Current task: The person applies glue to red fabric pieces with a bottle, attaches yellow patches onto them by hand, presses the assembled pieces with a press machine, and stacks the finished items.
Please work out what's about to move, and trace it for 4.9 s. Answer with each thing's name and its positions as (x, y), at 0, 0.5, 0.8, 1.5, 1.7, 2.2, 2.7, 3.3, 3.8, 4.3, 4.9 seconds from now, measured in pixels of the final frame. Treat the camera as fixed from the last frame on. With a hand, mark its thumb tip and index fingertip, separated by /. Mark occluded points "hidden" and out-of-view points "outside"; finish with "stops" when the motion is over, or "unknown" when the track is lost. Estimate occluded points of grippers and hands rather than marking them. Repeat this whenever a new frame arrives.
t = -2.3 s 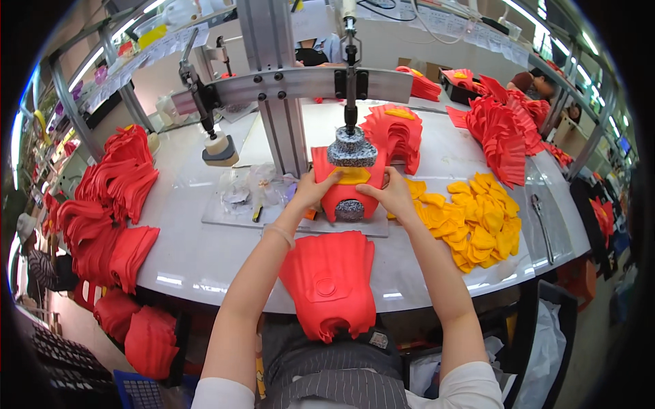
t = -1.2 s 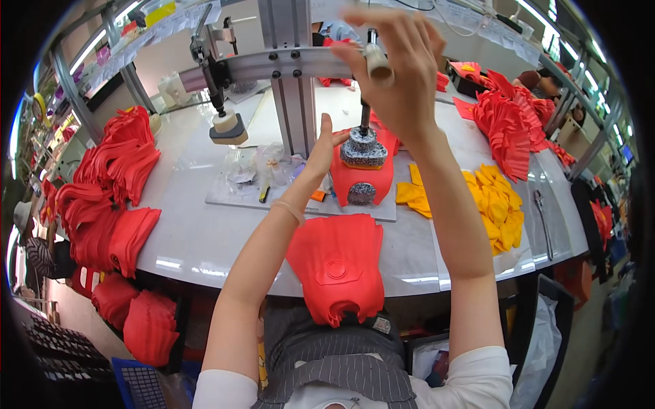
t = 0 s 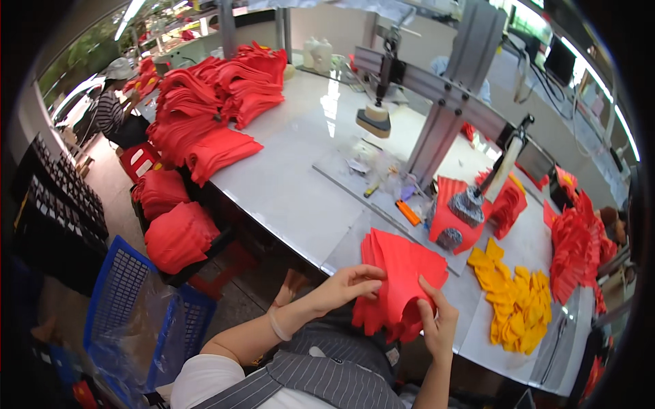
red fabric piece: (404, 276) (428, 261) (456, 236) (395, 279) stops
yellow patch: hidden hidden hidden hidden hidden hidden hidden hidden hidden (482, 264) (413, 292)
white plastic glue bottle: hidden hidden hidden hidden (523, 372) (495, 344) (445, 325) (500, 341) (525, 367) (526, 359) (526, 359)
left hand: (375, 286)/(384, 276) (378, 291)/(393, 277) (385, 276)/(399, 260) (385, 283)/(394, 271) (379, 283)/(387, 272) (390, 311)/(397, 283) (389, 317)/(400, 287) unknown
right hand: (420, 302)/(424, 283) (469, 282)/(468, 268) (493, 266)/(493, 254) (481, 334)/(492, 332) (515, 363)/(521, 371) (495, 346)/(497, 340) (432, 329)/(442, 322) (500, 343)/(505, 338) (526, 362)/(534, 370) (485, 269)/(489, 257) (433, 298)/(432, 287)

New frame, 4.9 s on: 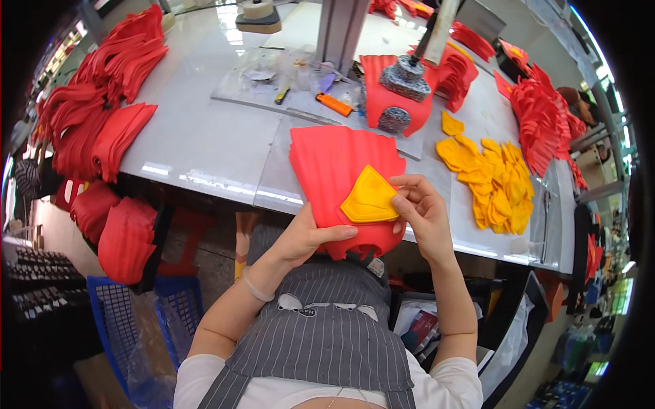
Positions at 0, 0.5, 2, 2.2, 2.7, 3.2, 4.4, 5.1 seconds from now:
red fabric piece with yellow patch: (397, 98) (397, 98) (397, 98) (397, 98) (397, 98) (397, 98) (397, 94) (451, 64)
red fabric piece: (346, 186) (347, 189) (367, 179) (362, 176) (369, 184) (345, 177) (314, 155) (333, 125)
yellow patch: (369, 198) (368, 205) (371, 220) (371, 219) (383, 222) (350, 197) (311, 165) (322, 136)
left hand: (356, 230)/(357, 192) (358, 232)/(360, 198) (353, 226)/(348, 188) (361, 232)/(355, 191) (376, 242)/(370, 199) (340, 206)/(339, 175) (290, 166)/(301, 153) (303, 132)/(307, 121)
right hand: (397, 199)/(392, 185) (386, 207)/(385, 191) (384, 235)/(401, 181) (382, 238)/(399, 183) (386, 239)/(404, 184) (404, 179)/(415, 146) (415, 93)/(435, 90) (471, 55)/(480, 68)

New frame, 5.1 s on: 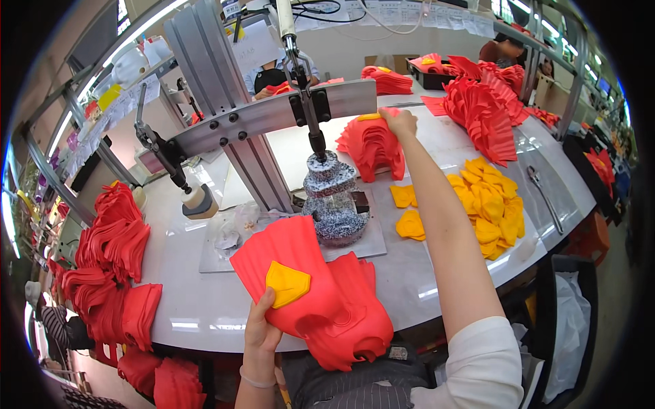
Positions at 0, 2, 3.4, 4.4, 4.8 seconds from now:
red fabric piece: (287, 276) (321, 217) (331, 214) stops
red fabric piece: (353, 307) (353, 307) (334, 311) (328, 316) (328, 316)
white plastic glue bottle: (518, 255) (518, 255) (523, 248) (395, 326) (399, 325)
press lever with white handle: (285, 18) (307, 132) (311, 181) stops
left hand: (268, 291)/(272, 274) (274, 188)/(299, 183) (323, 338)/(330, 319) (345, 344)/(342, 325) (345, 343)/(342, 324)
right hand: (381, 110)/(397, 114) (309, 204)/(301, 191) (520, 246)/(532, 247) (395, 325)/(402, 311) (399, 324)/(405, 312)

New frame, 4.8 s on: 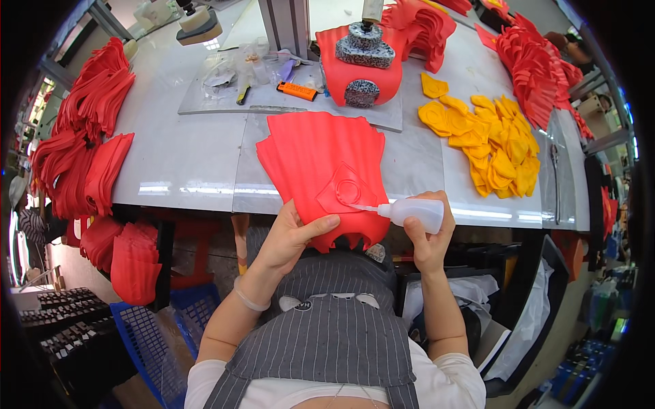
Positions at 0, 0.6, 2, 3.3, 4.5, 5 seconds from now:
red fabric piece: (327, 176) (341, 177) (311, 181) (332, 185) (303, 173) (310, 178)
yellow patch: (436, 117) (436, 117) (398, 155) (356, 221) (318, 191) (320, 192)
white plastic glue bottle: (416, 214) (535, 207) (527, 206) stops
left hand: (336, 218)/(336, 195) (323, 212)/(329, 189) (328, 229)/(327, 190) (330, 231)/(338, 209) (308, 210)/(306, 179) (308, 205)/(305, 178)
right hand: (406, 215)/(415, 204) (528, 200)/(539, 204) (401, 149)/(406, 125) (377, 231)/(388, 186) (381, 143)/(395, 110) unknown

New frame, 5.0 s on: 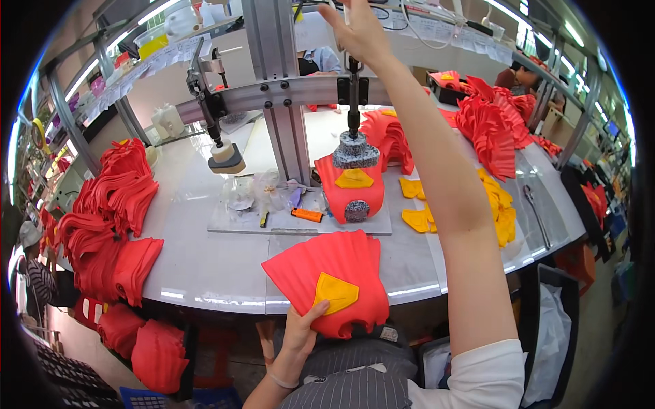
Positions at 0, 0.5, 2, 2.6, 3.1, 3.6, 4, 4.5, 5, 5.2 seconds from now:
red fabric piece: (352, 188) (352, 190) (391, 126) stops
red fabric piece: (330, 281) (329, 282) (357, 190) (349, 188) stops
yellow patch: (354, 179) (353, 180) (395, 113) stops
yellow patch: (335, 293) (335, 296) (360, 189) (353, 181) (357, 181) hidden hidden hidden hidden hidden
press lever with white handle: (349, 14) (353, 14) hidden hidden (359, 48) (360, 124) (356, 141) stops
left hand: (328, 303)/(322, 284) (328, 307)/(322, 287) (350, 191)/(340, 179) (347, 182)/(337, 170) (342, 183)/(327, 175) (316, 146)/(332, 153) (290, 240)/(293, 228) (308, 313)/(327, 307) (333, 299)/(335, 281) (327, 300)/(331, 282)
right hand: (330, 16)/outside (363, 189)/(379, 176) (379, 200)/(384, 185) (368, 196)/(383, 174) (369, 42)/(387, 32) (339, 139)/(343, 118) (366, 251)/(367, 223) (360, 308)/(351, 280) (494, 264)/(508, 263) (506, 253)/(518, 252)

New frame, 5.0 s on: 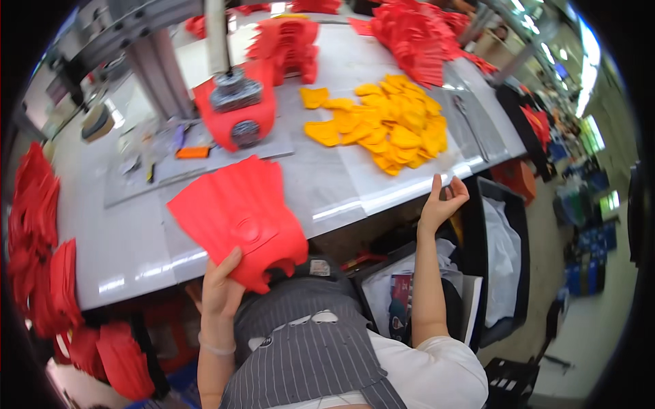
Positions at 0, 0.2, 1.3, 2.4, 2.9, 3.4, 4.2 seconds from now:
red fabric piece: (241, 220) (240, 221) (253, 223) hidden (249, 223) (256, 218) (257, 215)
yellow patch: (322, 132) (322, 132) (322, 132) (322, 132) (321, 130) (258, 226) (260, 232)
white plastic glue bottle: (446, 168) (452, 165) (312, 230) (450, 170) (445, 169) (445, 169) hidden
right hand: (433, 177)/(449, 176) (445, 164)/(459, 163) (303, 242)/(309, 223) (441, 161)/(458, 161) (311, 133)/(324, 120) (282, 220)/(287, 204) (284, 233)/(291, 218)

